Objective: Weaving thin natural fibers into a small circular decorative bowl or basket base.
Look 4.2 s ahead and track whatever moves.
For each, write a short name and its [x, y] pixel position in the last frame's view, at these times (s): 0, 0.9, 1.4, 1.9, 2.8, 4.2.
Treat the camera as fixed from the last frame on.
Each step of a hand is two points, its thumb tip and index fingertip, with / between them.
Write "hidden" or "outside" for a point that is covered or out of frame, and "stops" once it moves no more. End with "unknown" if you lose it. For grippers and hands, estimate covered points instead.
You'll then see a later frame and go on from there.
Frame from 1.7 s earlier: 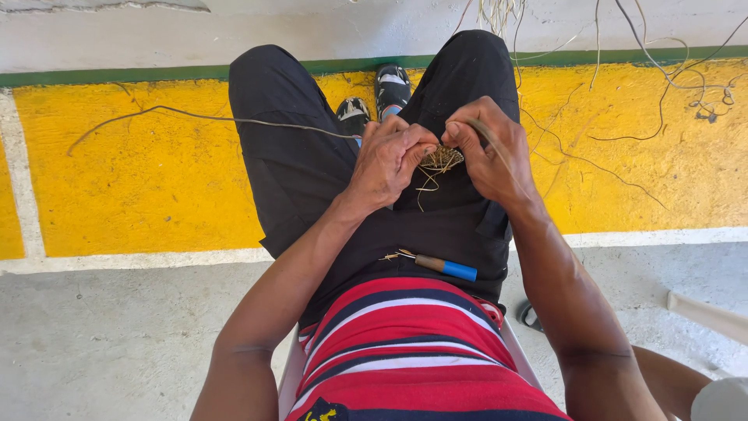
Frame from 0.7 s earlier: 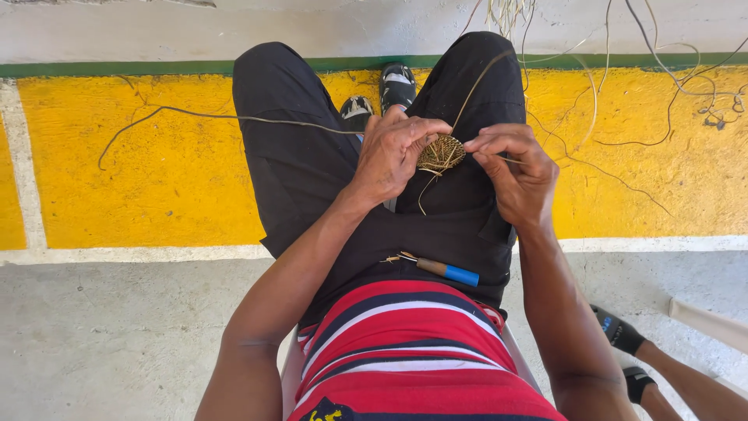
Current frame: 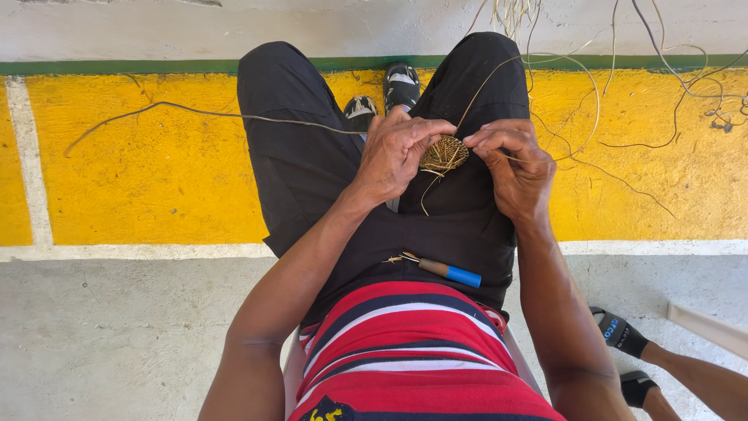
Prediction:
small round woven fiber basket: [443, 153] [440, 155] [438, 164] [447, 174] [435, 162] [445, 154]
pale weaving fiber strand: [555, 56] [571, 106] [537, 147] [489, 247] [476, 165] [494, 139]
left hand: [428, 139]/[452, 127] [429, 143]/[454, 129] [429, 155]/[451, 137] [442, 174]/[441, 166] [422, 158]/[424, 156] [438, 139]/[449, 129]
right hand: [474, 147]/[481, 146] [455, 151]/[458, 145] [450, 161]/[454, 154] [455, 168]/[452, 162] [456, 160]/[453, 152] [473, 114]/[472, 114]

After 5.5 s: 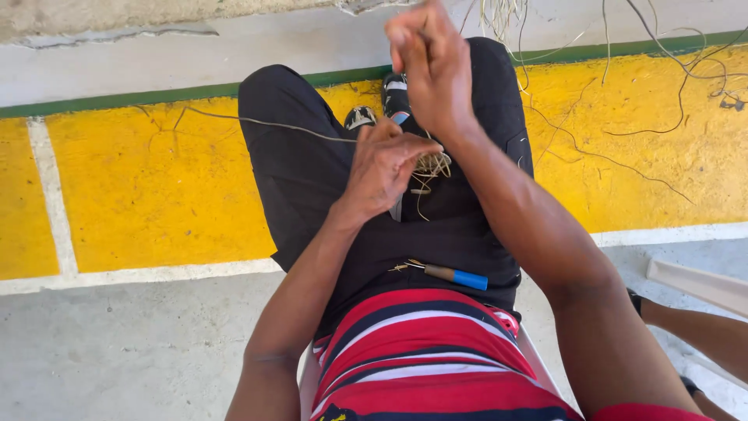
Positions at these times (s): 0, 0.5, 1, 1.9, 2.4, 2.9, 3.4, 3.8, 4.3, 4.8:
pale weaving fiber strand: [429, 133] [434, 106] [440, 75] [496, 79] [490, 208] [439, 95] [457, 172] [418, 79] [430, 86] [483, 61]
left hand: [420, 158]/[438, 148] [423, 154]/[442, 146] [421, 142]/[433, 135] [413, 150]/[435, 132] [418, 146]/[436, 136] [427, 147]/[441, 139] [422, 150]/[440, 143] [416, 150]/[440, 140] [419, 140]/[434, 134] [418, 143]/[433, 131]

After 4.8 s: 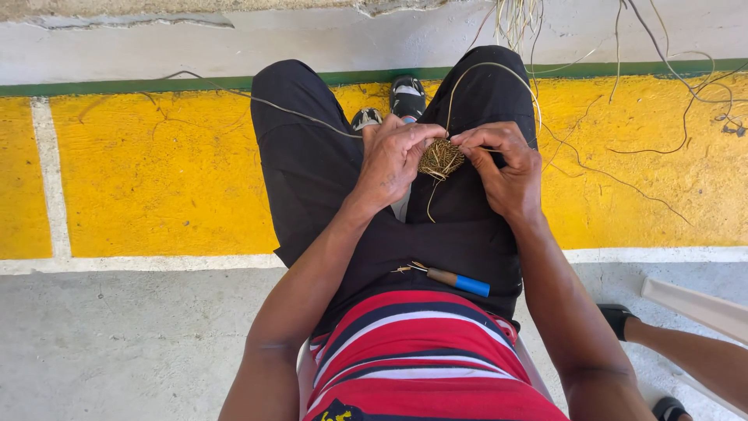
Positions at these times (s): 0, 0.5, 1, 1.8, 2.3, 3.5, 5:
pale weaving fiber strand: [497, 64] [473, 206] [450, 100] [464, 83] [477, 67] [505, 88] [500, 97]
left hand: [427, 143]/[443, 132] [427, 143]/[444, 134] [434, 147]/[451, 140] [431, 146]/[451, 137] [433, 132]/[439, 126] [431, 143]/[449, 130] [426, 157]/[433, 145]
right hand: [463, 146]/[468, 143] [457, 148]/[454, 138] [468, 42]/[465, 47] unknown

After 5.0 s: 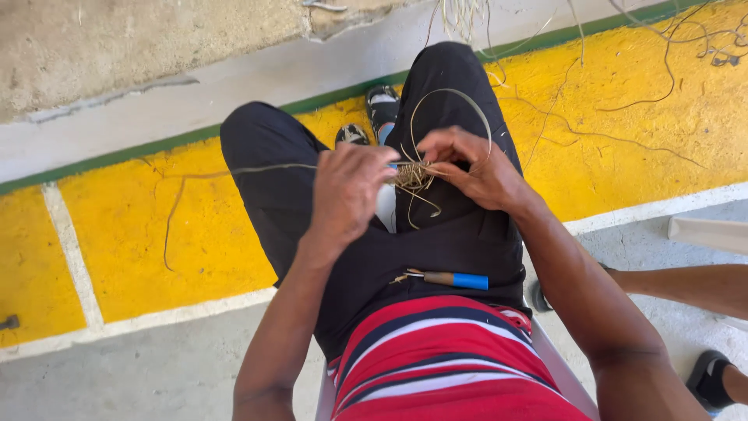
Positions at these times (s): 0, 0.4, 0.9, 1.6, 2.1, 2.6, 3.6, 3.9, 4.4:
small round woven fiber basket: [413, 175] [416, 168] [415, 169] [416, 168] [414, 164] [410, 160] [409, 172] stops
pale weaving fiber strand: [458, 92] [459, 130] [452, 212] [406, 122] [392, 114] [414, 76] [458, 196] [451, 166] [467, 198]
left hand: [393, 169]/[395, 157] [406, 161]/[408, 153] [405, 163]/[416, 149] [401, 156]/[416, 146] [398, 158]/[412, 147] [392, 156]/[402, 144] [395, 157]/[407, 143] [396, 157]/[406, 145] [386, 152]/[393, 137]
right hand: [431, 172]/[422, 155] [405, 125]/[396, 100] [435, 145]/[426, 138] [417, 81]/[402, 72] outside [467, 26]/[454, 45] [425, 164]/[418, 149] [415, 140]/[408, 128] [473, 178]/[465, 168]

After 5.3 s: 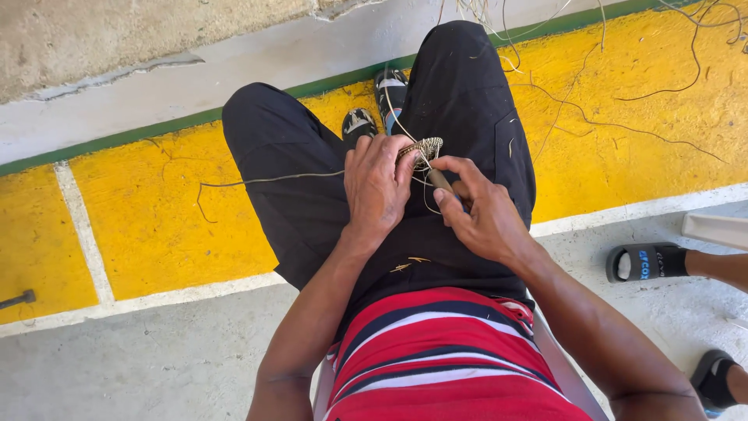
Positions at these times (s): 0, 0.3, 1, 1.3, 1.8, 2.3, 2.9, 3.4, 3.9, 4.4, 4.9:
small blue-handled knife: [443, 186] [439, 189] [441, 223] [463, 274] stops
pale weaving fiber strand: [392, 108] [394, 109] [404, 64] [416, 81] [477, 147] [420, 87] [469, 101] [468, 97] [461, 184] [451, 195] [412, 116]
left hand: [418, 153]/[411, 145] [415, 156]/[409, 149] [410, 156]/[407, 151] [411, 153]/[414, 143] [414, 156]/[417, 144] [406, 146]/[413, 133] [404, 147]/[416, 129] [406, 146]/[416, 130] [405, 149]/[418, 135] stops
right hand: [440, 194]/[440, 162] [439, 194]/[433, 165] [447, 229]/[431, 195] [452, 189]/[448, 177] [424, 109]/[427, 117] [502, 104]/[522, 94] [430, 152]/[430, 142] [429, 152]/[429, 144] [433, 132]/[428, 124] [410, 111]/[403, 108] [429, 46]/[421, 50]

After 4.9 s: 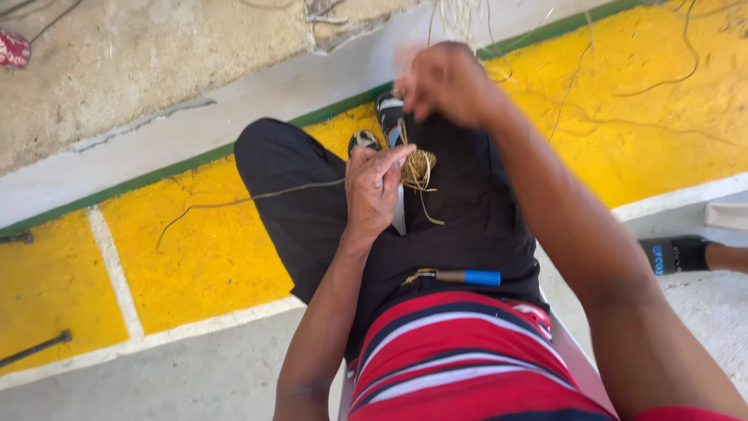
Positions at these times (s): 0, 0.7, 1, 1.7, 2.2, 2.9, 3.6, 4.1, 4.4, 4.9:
pale weaving fiber strand: [403, 131] [381, 120] [373, 74] [440, 90] [439, 141] [437, 203] [396, 132] [382, 92] [483, 140] [426, 85]
right hand: [412, 68]/[405, 72] [280, 4]/[269, 3] outside/[379, 10] [427, 146]/[428, 123] [423, 153]/[416, 143] [412, 130]/[405, 128] [336, 36]/[342, 42] outside [430, 150]/[434, 130] outside/[471, 8]

